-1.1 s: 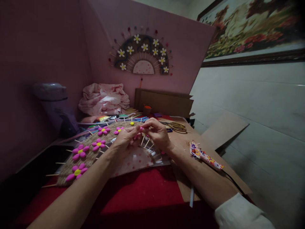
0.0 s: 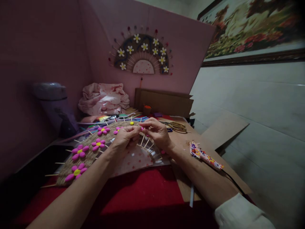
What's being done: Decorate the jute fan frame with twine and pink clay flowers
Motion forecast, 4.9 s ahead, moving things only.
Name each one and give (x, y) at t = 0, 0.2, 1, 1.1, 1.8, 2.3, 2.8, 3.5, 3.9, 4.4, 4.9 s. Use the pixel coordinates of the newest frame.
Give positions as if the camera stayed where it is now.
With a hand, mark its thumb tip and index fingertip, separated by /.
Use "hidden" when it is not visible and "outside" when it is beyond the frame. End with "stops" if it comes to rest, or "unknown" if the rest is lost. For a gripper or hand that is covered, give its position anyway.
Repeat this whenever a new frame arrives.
right hand: (141, 131)/(140, 127) (141, 130)/(141, 128) (142, 129)/(142, 128) (142, 129)/(142, 128) (141, 131)/(141, 128) (142, 129)/(142, 128) (142, 129)/(142, 128) (142, 129)/(142, 129) (155, 118)/(155, 124) stops

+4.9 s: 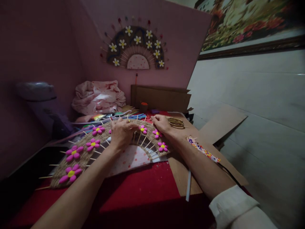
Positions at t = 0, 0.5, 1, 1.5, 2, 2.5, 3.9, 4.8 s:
left hand: (138, 128)/(139, 129) (139, 128)/(139, 128) (132, 128)/(138, 128) (136, 130)/(140, 129) (135, 131)/(137, 131) (134, 132)/(138, 132) (139, 128)/(139, 130) (130, 127)/(134, 121)

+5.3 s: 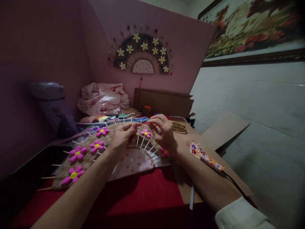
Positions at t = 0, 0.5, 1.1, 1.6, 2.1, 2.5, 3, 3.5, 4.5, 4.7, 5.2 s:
small piece of pink clay: (144, 123) (140, 128) (141, 130) (142, 130) (145, 123) (142, 128) (143, 128) (143, 128) (138, 129) (139, 129) (141, 130)
left hand: (141, 124)/(141, 126) (142, 127)/(140, 125) (143, 131)/(140, 126) (143, 131)/(141, 125) (136, 124)/(137, 123) (143, 127)/(141, 129) (137, 123)/(135, 128) (136, 126)/(135, 127) (140, 127)/(138, 132) (142, 126)/(138, 133) (142, 126)/(138, 135)
right hand: (149, 124)/(147, 124) (143, 130)/(141, 129) (142, 133)/(140, 130) (143, 133)/(141, 131) (145, 126)/(145, 123) (141, 130)/(142, 128) (143, 127)/(145, 127) (141, 127)/(143, 126) (139, 131)/(141, 130) stops

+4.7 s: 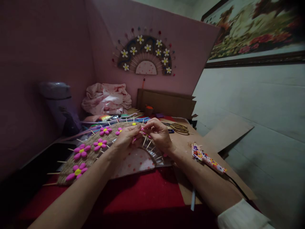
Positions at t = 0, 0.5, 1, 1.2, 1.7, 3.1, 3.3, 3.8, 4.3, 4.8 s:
left hand: (144, 126)/(140, 133) (145, 126)/(140, 135) (145, 128)/(141, 135) (144, 127)/(141, 135) (145, 133)/(147, 130) (144, 127)/(143, 136) (145, 128)/(143, 134) (144, 126)/(143, 135) (145, 128)/(142, 137) (144, 126)/(142, 132)
right hand: (142, 130)/(144, 130) (143, 130)/(143, 129) (142, 132)/(142, 129) (143, 131)/(143, 129) (146, 126)/(146, 126) (144, 129)/(142, 127) (143, 130)/(142, 127) (144, 130)/(143, 127) (143, 131)/(142, 127) (146, 128)/(144, 123)

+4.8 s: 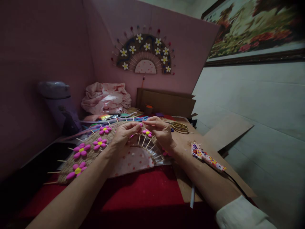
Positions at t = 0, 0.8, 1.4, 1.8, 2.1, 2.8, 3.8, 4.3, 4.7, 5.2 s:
right hand: (146, 126)/(144, 122) (143, 129)/(142, 127) stops

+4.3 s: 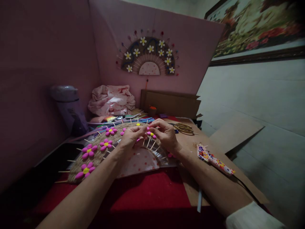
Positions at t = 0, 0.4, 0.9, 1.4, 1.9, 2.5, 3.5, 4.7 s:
left hand: (148, 127)/(147, 135) (149, 127)/(147, 136) (149, 127)/(146, 136) (149, 127)/(147, 134) (148, 126)/(146, 135) (149, 128)/(147, 134) (150, 127)/(147, 133) (142, 127)/(143, 125)

